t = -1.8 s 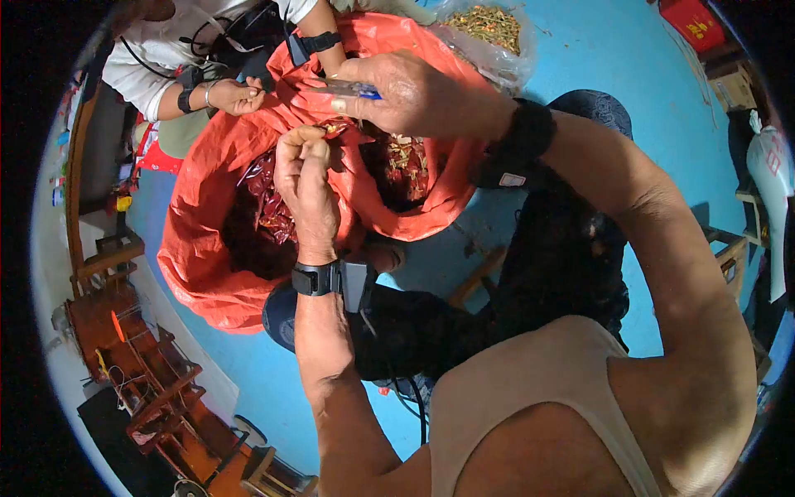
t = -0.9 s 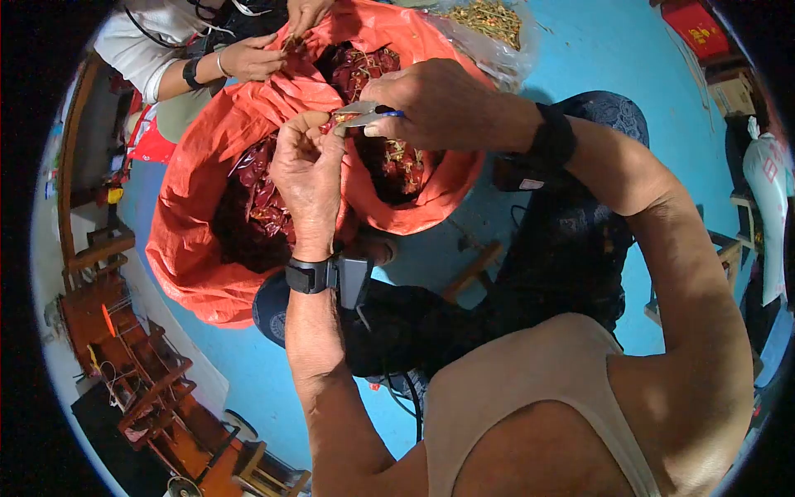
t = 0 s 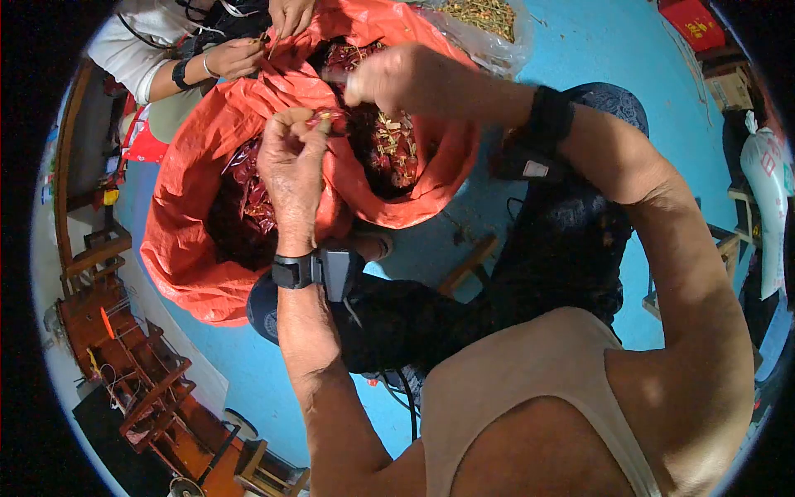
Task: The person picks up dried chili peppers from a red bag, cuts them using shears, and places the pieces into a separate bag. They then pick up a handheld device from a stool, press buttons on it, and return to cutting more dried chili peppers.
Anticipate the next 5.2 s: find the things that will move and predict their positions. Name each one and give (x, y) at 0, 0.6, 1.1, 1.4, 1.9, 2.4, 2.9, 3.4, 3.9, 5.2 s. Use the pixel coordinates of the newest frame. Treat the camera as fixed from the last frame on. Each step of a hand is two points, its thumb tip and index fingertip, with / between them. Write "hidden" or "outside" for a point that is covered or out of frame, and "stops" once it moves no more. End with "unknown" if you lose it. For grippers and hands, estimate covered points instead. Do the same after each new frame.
blue-handled shears: (340, 78) (452, 22) outside (373, 53) (345, 95) (321, 72) (317, 52) (322, 88) (339, 97) outside
dried red chili pepper: hidden hidden (369, 104) (343, 89) (308, 116) (300, 123) (266, 115) (288, 121) hidden hidden
left hand: (324, 122)/(312, 115) (381, 149)/(380, 133) (381, 113)/(368, 105) (359, 90)/(341, 81) (330, 121)/(311, 95) (308, 117)/(312, 107) (270, 114)/(276, 100) (276, 128)/(319, 113) (275, 128)/(331, 126) (397, 160)/(402, 150)
right hand: (361, 116)/(362, 100) outside outside (375, 79)/(384, 69) (323, 123)/(365, 114) (295, 113)/(332, 119) (270, 94)/(317, 108) (296, 143)/(326, 118) (302, 125)/(335, 124) outside

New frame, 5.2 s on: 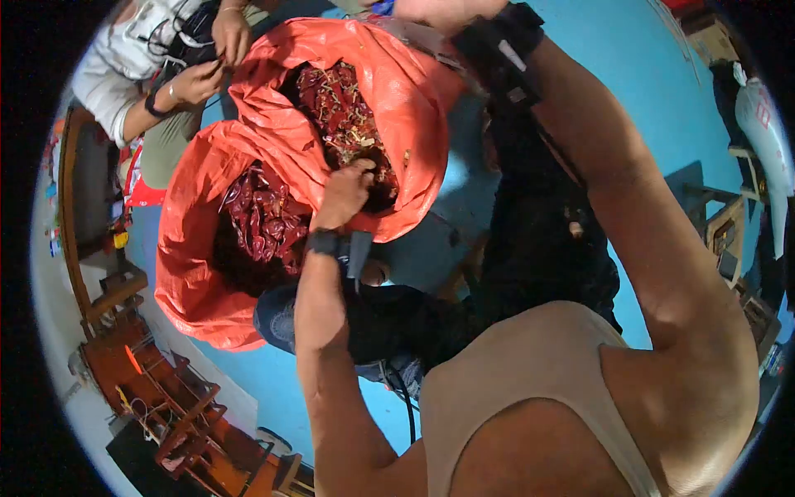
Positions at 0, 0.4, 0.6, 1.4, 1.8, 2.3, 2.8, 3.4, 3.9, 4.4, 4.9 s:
blue-handled shears: (381, 6) (391, 1) (378, 13) (290, 122) (272, 104) (310, 121) (375, 18) (366, 19) (297, 35) (287, 129) (283, 129)
dried red chili pepper: hidden hidden (351, 132) (288, 156) (271, 153) hidden hidden hidden hidden hidden hidden
dried red chili pepper: hidden hidden hidden hidden hidden hidden hidden hidden (278, 147) (242, 158) hidden
left hand: (375, 176)/(379, 165) (370, 170)/(375, 157) (345, 149)/(346, 130) (293, 155)/(292, 146) (279, 148)/(294, 146) (281, 148)/(284, 151) (328, 170)/(320, 157) (373, 143)/(375, 133) (259, 151)/(266, 145) (238, 162)/(236, 144) (281, 158)/(265, 144)
right hand: outside outside outside (282, 146)/(315, 135) (258, 141)/(290, 145) (255, 73)/(268, 97) outside outside (268, 62)/(286, 75) (281, 146)/(299, 130) (263, 155)/(291, 135)

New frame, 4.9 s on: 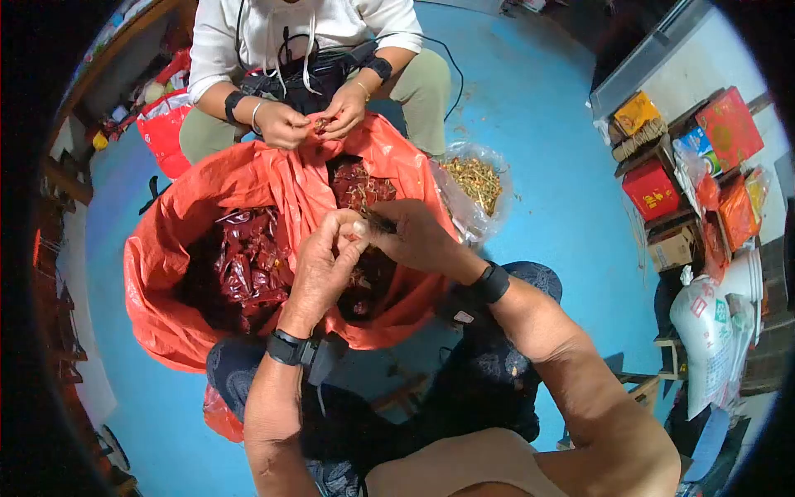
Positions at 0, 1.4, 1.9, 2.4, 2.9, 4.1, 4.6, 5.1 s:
blue-handled shears: (379, 221) (370, 203) (363, 220) (357, 225) (363, 229) hidden (341, 227) (359, 233)
dried red chili pepper: hidden (338, 215) (320, 212) (327, 218) (332, 222) (324, 218) (312, 219) (322, 233)
left hand: (362, 241)/(358, 220) (340, 225)/(339, 207) (322, 218)/(320, 212) (328, 224)/(325, 218) (332, 228)/(331, 222) (319, 220)/(319, 214) (307, 223)/(306, 212) (329, 237)/(325, 232)
right hand: (356, 229)/(375, 228) (359, 219)/(371, 199) (357, 235)/(366, 214) (353, 236)/(365, 228) (356, 240)/(370, 232) (339, 228)/(351, 249) (333, 241)/(339, 244) (353, 248)/(364, 239)

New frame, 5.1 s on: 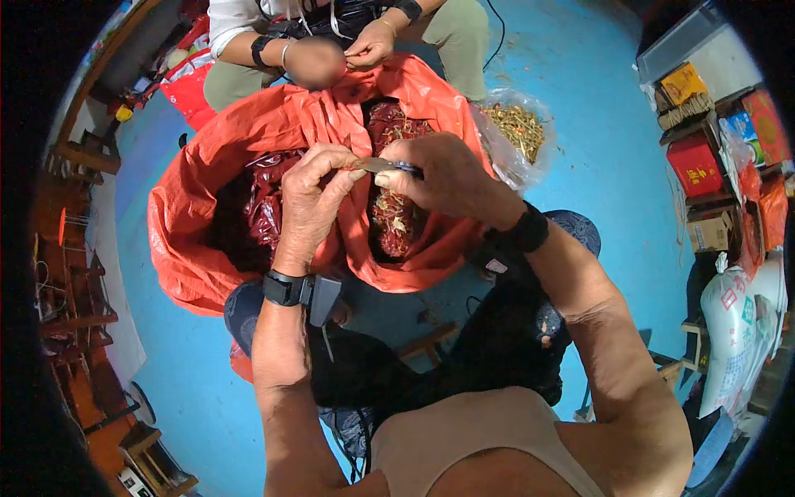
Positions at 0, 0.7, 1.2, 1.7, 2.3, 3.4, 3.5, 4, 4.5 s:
blue-handled shears: (389, 165) (366, 130) (395, 143) (397, 154) (386, 139) (400, 165) (395, 163) (390, 198) (394, 175)
dried red chili pepper: (349, 166) (337, 148) (364, 148) (369, 156) (359, 154) (361, 157) (361, 155) (353, 161) (365, 166)
left hand: (357, 170)/(352, 165) (332, 152)/(334, 140) (360, 158)/(355, 149) (368, 169)/(367, 152) (357, 164)/(359, 153) (363, 165)/(366, 159) (361, 165)/(363, 158) (357, 168)/(353, 164) (365, 175)/(364, 171)
right hand: (382, 181)/(394, 172) (377, 147)/(385, 164) (373, 158)/(391, 162) (382, 164)/(392, 170) (379, 163)/(389, 148) (388, 179)/(401, 171) (386, 176)/(392, 172) (394, 174)/(391, 223) (383, 186)/(392, 191)

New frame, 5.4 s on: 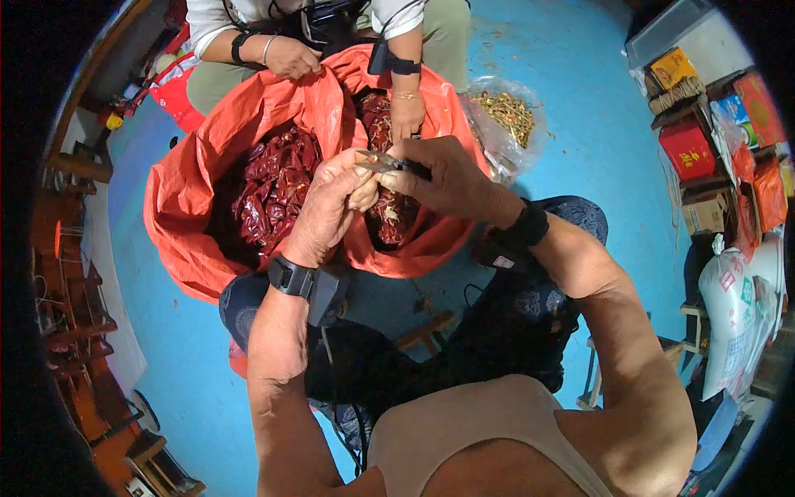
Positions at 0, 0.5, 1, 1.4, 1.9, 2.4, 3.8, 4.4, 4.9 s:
blue-handled shears: (396, 164) (411, 210) (427, 186) (477, 145) (494, 84) hidden (503, 56) (403, 154) (416, 129)
dried red chili pepper: (366, 169) (382, 179) (397, 189) (378, 192) hidden hidden hidden hidden hidden
dried red chili pepper: hidden hidden hidden hidden hidden hidden (362, 164) (369, 157) (373, 146)
left hand: (363, 163)/(379, 169) (369, 208)/(401, 217) (387, 188)/(391, 204) (367, 179)/(358, 196) (280, 163)/(271, 142) (353, 221)/(352, 218) (369, 172)/(369, 155) (388, 162)/(394, 156) (389, 153)/(381, 122)
right hand: (389, 181)/(400, 174) (412, 231)/(412, 209) (415, 205)/(426, 190) (449, 157)/(450, 158) (499, 92)/(491, 116) (489, 99)/(485, 114) (500, 73)/(496, 82) (387, 162)/(390, 152) (400, 127)/(411, 126)

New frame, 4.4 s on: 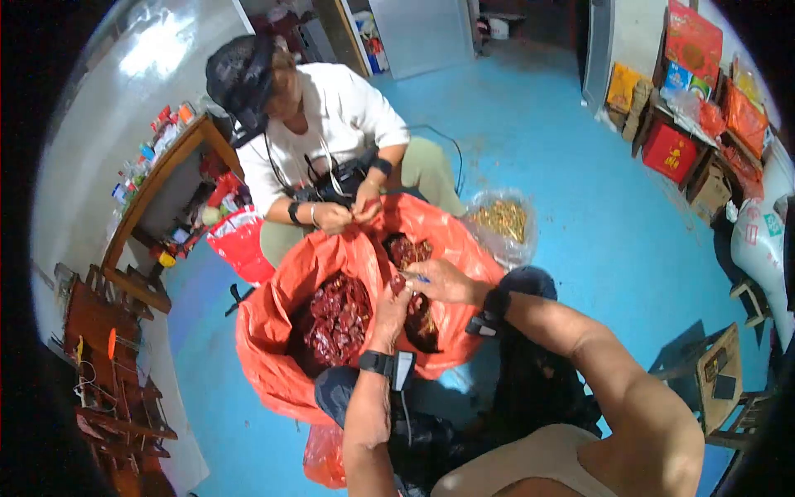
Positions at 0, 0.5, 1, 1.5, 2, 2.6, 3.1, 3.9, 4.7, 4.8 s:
blue-handled shears: (417, 277) (420, 259) (423, 264) (431, 265) (426, 263) (434, 250) (422, 260) (447, 245) stops
dried red chili pepper: (397, 285) (398, 277) (401, 272) (399, 268) (397, 268) (395, 274) (381, 283) hidden hidden hidden
left hand: (410, 285)/(414, 280) (409, 279)/(399, 260) (406, 277)/(404, 275) (415, 281)/(394, 262) (408, 275)/(384, 258) (399, 277)/(383, 259) (384, 285)/(372, 270) (434, 332)/(437, 318) (413, 270)/(416, 267) (414, 272)/(418, 269)
right hand: (408, 284)/(409, 278) (410, 261)/(417, 258) (410, 270)/(410, 265) (414, 272)/(410, 268) (420, 267)/(420, 262) (419, 257)/(419, 259) (412, 271)/(415, 275) (436, 254)/(438, 261) (429, 254)/(437, 257) (426, 257)/(436, 259)

